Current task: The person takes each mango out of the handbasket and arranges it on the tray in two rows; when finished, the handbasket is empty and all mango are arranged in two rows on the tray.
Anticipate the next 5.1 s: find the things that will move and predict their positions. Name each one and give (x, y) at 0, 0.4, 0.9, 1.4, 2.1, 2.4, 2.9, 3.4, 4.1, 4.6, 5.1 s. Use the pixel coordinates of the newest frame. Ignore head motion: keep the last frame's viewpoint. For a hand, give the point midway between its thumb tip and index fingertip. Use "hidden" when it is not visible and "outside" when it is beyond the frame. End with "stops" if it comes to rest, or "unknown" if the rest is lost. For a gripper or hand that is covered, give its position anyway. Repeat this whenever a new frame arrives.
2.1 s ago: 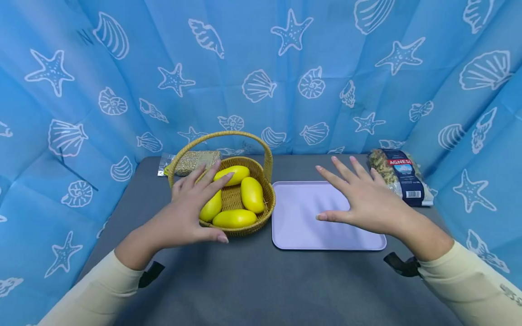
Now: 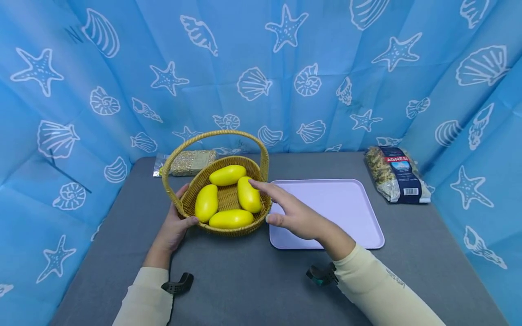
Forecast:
yellow mango: (231, 219) (231, 219) (230, 218) (226, 218) (233, 207) (240, 204) (259, 199) (282, 187) (300, 190) stops
right hand: (262, 197) (241, 198) (226, 212) (227, 215) (238, 202) (247, 199) (266, 192) (290, 184) (307, 184) stops

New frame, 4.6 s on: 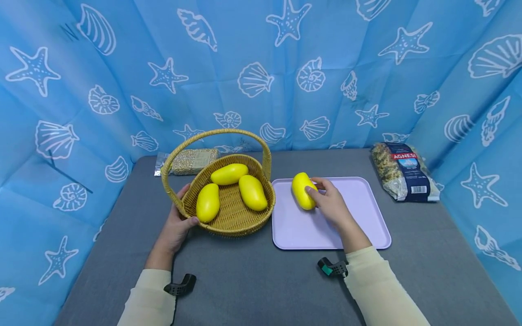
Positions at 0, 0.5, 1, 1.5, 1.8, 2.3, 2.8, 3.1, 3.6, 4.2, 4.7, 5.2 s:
right hand: (314, 183) (313, 187) (312, 187) (310, 187) (311, 187) (317, 179) (323, 166) (332, 160) (329, 162) (288, 176) (257, 183) (244, 179)

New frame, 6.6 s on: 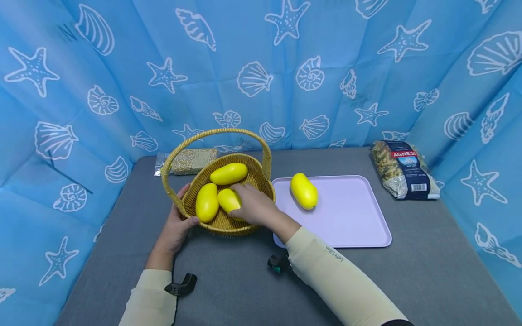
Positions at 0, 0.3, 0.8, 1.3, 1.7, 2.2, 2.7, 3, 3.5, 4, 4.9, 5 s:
yellow mango: (232, 203) (232, 201) (231, 199) (235, 200) (242, 201) (259, 200) (279, 196) (293, 189) (318, 174) (332, 173) (335, 185) (335, 185)
right hand: (233, 201) (233, 198) (232, 195) (238, 196) (246, 198) (263, 199) (283, 195) (298, 187) (324, 170) (338, 168) (338, 180) (339, 180)

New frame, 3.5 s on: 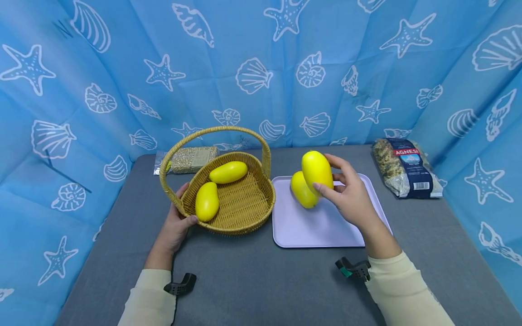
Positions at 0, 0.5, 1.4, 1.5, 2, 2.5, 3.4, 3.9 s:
yellow mango: (318, 173) (333, 172) (336, 184) stops
right hand: (325, 169) (339, 167) (339, 179) (340, 179) (341, 179) (345, 176) (348, 159) (344, 157)

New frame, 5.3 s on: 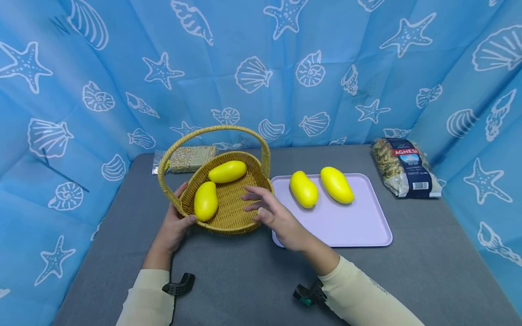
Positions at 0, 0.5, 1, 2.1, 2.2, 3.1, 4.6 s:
yellow mango: (206, 201) (206, 201) (206, 201) (211, 213) (211, 213) (208, 202) (248, 212)
right hand: (257, 197) (228, 194) (216, 191) (212, 210) (213, 211) (213, 199) (255, 212)

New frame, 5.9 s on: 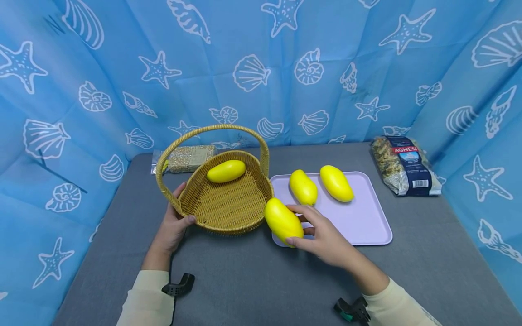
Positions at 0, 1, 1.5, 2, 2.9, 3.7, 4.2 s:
yellow mango: (284, 223) (301, 224) stops
right hand: (291, 223) (306, 222) (307, 221) (307, 221) (309, 221) (316, 212) (320, 201)

